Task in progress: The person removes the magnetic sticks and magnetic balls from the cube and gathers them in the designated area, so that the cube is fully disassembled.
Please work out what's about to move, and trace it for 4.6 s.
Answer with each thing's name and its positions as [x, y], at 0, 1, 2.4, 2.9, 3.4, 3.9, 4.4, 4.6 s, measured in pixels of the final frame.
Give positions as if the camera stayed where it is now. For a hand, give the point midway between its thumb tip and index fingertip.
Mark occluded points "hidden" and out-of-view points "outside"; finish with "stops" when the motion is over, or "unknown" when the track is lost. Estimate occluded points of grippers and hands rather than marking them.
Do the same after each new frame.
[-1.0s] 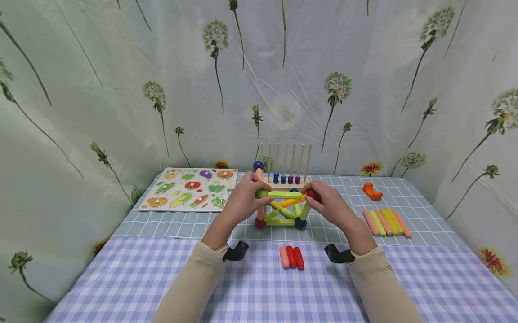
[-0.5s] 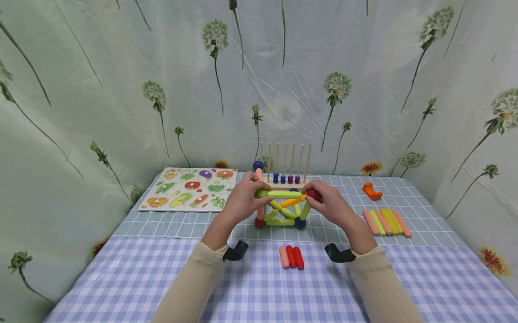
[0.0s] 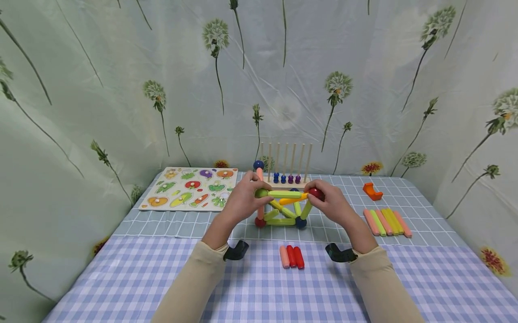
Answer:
red magnetic ball: [315, 194] [315, 192] [325, 187] [354, 174] [367, 177] [363, 197] [361, 199] [360, 193]
long orange-yellow magnetic stick: [294, 199] [295, 198] [305, 190] [329, 181] [348, 193] [366, 220] stops
right hand: [304, 194] [306, 196] [313, 190] [342, 173] [358, 174] [358, 198] stops

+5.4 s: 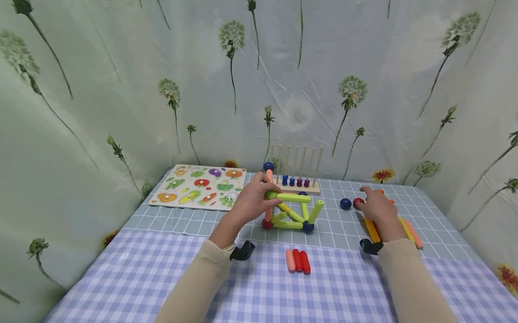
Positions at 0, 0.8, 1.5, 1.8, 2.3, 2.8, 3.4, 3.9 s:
red magnetic ball: [358, 204] [370, 212] stops
long lime-green magnetic stick: [294, 197] [295, 199] [311, 186] [345, 185] [366, 219] [369, 227] [370, 232] [370, 232]
right hand: [357, 198] [304, 203] [320, 186] [346, 176] [359, 207] [362, 216] [347, 197] [315, 211]

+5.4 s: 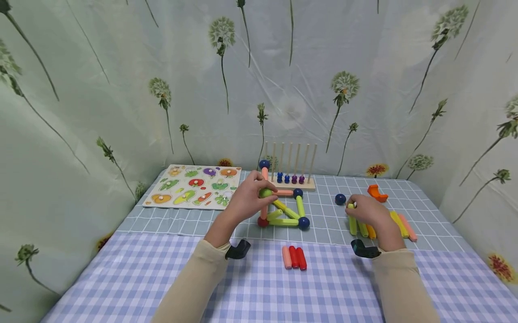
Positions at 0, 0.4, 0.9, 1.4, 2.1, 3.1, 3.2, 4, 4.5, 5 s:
short lime-green magnetic stick: [275, 214] [275, 214] [275, 214] [275, 214] [275, 220] [273, 241] [274, 247] [282, 257] stops
lime-green magnetic ball: [265, 193] [266, 193] [265, 193] [266, 193] [265, 193] [265, 192] [266, 192] [266, 192] [267, 194] [278, 199]
long pink magnetic stick: [264, 212] [264, 212] [264, 212] [264, 212] [264, 212] [264, 212] [264, 212] [264, 212] [264, 212] [274, 216]
left hand: [275, 197] [275, 197] [275, 198] [274, 197] [274, 197] [275, 197] [275, 197] [274, 196] [275, 198] [284, 203]
right hand: [346, 212] [349, 209] [346, 208] [293, 209] [273, 224] [271, 241] [271, 245] [277, 234] [299, 225] [304, 220]

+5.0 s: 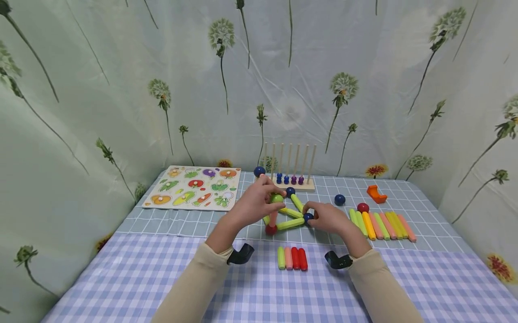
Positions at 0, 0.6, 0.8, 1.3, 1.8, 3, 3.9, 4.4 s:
lime-green magnetic ball: [278, 200] [283, 203] [283, 203] [283, 203] [293, 202] [313, 193] stops
long pink magnetic stick: hidden hidden [273, 201] [272, 202] [276, 207] [295, 205] stops
long pink magnetic stick: [274, 217] [280, 219] [280, 219] [280, 219] [289, 218] [308, 210] stops
left hand: [284, 203] [274, 192] [248, 178] [252, 196] [252, 211] [265, 222] [275, 194] [277, 196]
right hand: [304, 221] [304, 214] [299, 217] [298, 220] [295, 223] [305, 216] [307, 194] [303, 196]

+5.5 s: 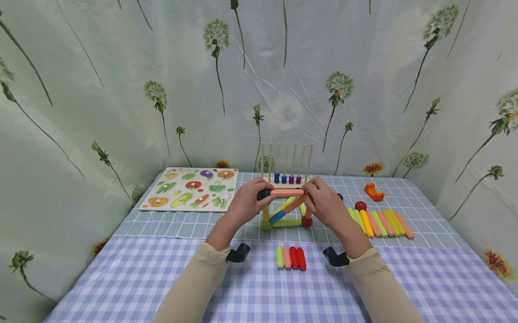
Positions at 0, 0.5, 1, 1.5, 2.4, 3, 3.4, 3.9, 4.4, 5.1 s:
lime-green magnetic ball: hidden [309, 192] [313, 193] [325, 186] [348, 185] [338, 189] stops
right hand: [301, 194] [302, 196] [302, 196] [314, 185] [343, 187] [339, 187] [321, 175] [298, 187] [296, 194] [296, 203]

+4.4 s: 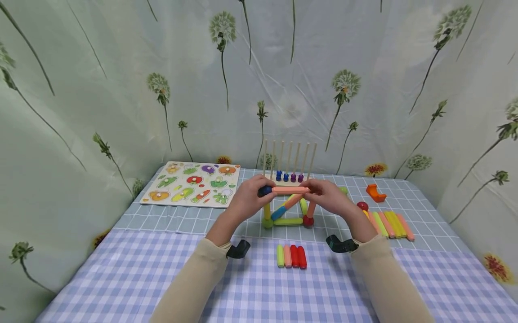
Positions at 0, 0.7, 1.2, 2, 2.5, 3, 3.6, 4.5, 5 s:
long pink magnetic stick: [295, 199] [298, 200] [313, 188] [347, 214] [350, 224] [356, 225] [359, 230] stops
long pink magnetic stick: [311, 209] [311, 209] [311, 209] [311, 209] [311, 209] [311, 209] [311, 209] [325, 214] [337, 216]
right hand: [299, 193] [299, 202] [314, 188] [340, 206] [342, 220] [345, 221] [318, 202] [328, 211] [336, 208]

